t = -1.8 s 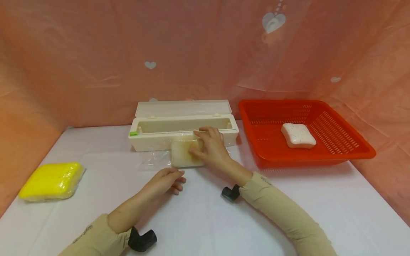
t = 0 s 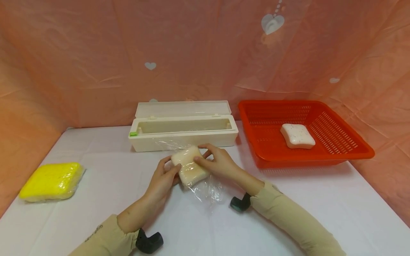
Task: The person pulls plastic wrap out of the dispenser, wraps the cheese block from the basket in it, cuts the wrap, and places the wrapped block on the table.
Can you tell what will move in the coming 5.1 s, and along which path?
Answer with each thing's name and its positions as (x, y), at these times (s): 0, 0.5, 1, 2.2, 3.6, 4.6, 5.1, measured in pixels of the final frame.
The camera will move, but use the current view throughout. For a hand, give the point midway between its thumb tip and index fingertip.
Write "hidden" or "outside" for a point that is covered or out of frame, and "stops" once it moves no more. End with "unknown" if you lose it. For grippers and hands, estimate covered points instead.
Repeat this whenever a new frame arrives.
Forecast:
pale cheese block in plastic wrap: (190, 166) (192, 174) (191, 176) (192, 176) (193, 178) (193, 168) (195, 169)
left hand: (174, 162) (178, 165) (179, 160) (185, 159) (185, 172) (187, 169) (187, 167)
right hand: (194, 154) (197, 159) (193, 152) (195, 155) (197, 170) (196, 168) (196, 166)

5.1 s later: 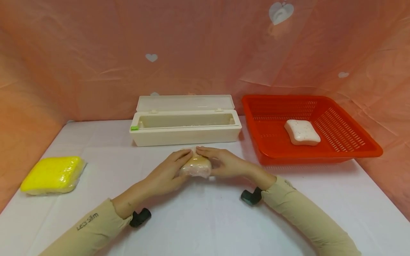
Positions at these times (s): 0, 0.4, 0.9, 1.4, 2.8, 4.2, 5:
pale cheese block in plastic wrap: (197, 165) (196, 166) (195, 172) (196, 173) (195, 168) (197, 163) (193, 157)
left hand: (189, 163) (191, 163) (191, 165) (191, 165) (193, 174) (194, 162) (176, 148)

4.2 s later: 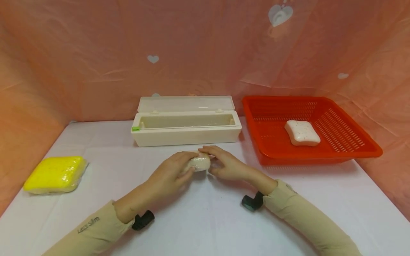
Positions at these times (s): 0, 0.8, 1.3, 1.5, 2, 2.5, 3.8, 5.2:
pale cheese block in plastic wrap: (198, 163) (194, 157) (191, 156) (187, 157) (174, 160) (150, 161) (106, 169) (95, 168)
left hand: (194, 162) (177, 148) (175, 151) (174, 155) (161, 159) (138, 160) (90, 169) (141, 136)
right hand: (202, 160) (201, 154) (202, 151) (199, 151) (188, 159) (165, 160) (122, 168) (190, 130)

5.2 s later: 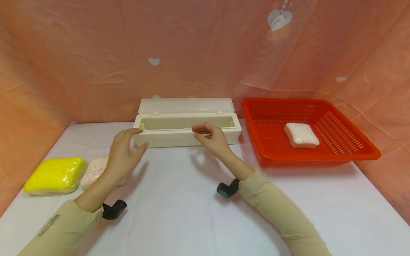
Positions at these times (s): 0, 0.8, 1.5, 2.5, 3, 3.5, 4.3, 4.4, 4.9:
clear plastic wrap sheet: hidden hidden (195, 129) (194, 124) (192, 122) (193, 124) (188, 118) (188, 117) (189, 114)
left hand: (141, 137) (158, 125) (164, 128) (158, 122) (157, 115) (160, 127) (146, 112) (145, 110) (144, 102)
right hand: (190, 131) (219, 123) (222, 125) (222, 119) (222, 114) (223, 111) (227, 104) (228, 103) (230, 97)

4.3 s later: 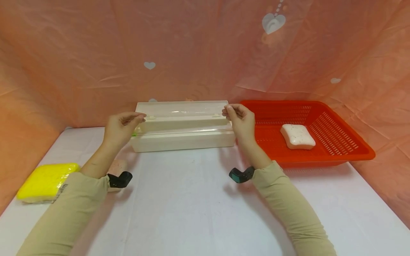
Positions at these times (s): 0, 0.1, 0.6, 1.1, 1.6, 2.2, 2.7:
clear plastic wrap sheet: (184, 121) (185, 120) (186, 117) (185, 114) (183, 108) (184, 99) hidden
left hand: (142, 115) (141, 113) (140, 105) (137, 97) (134, 88) (131, 73) unknown
right hand: (223, 107) (224, 106) (226, 99) (228, 95) (230, 87) (235, 72) unknown

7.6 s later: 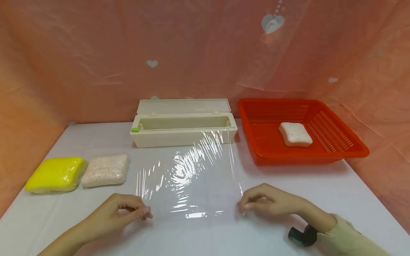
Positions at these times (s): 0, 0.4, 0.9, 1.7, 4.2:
clear plastic wrap sheet: (188, 174) (190, 175) (188, 182) (189, 186) (187, 187)
left hand: (146, 216) (144, 228) (139, 247) (142, 227) (151, 171)
right hand: (242, 212) (243, 220) (240, 223) (250, 221) unknown

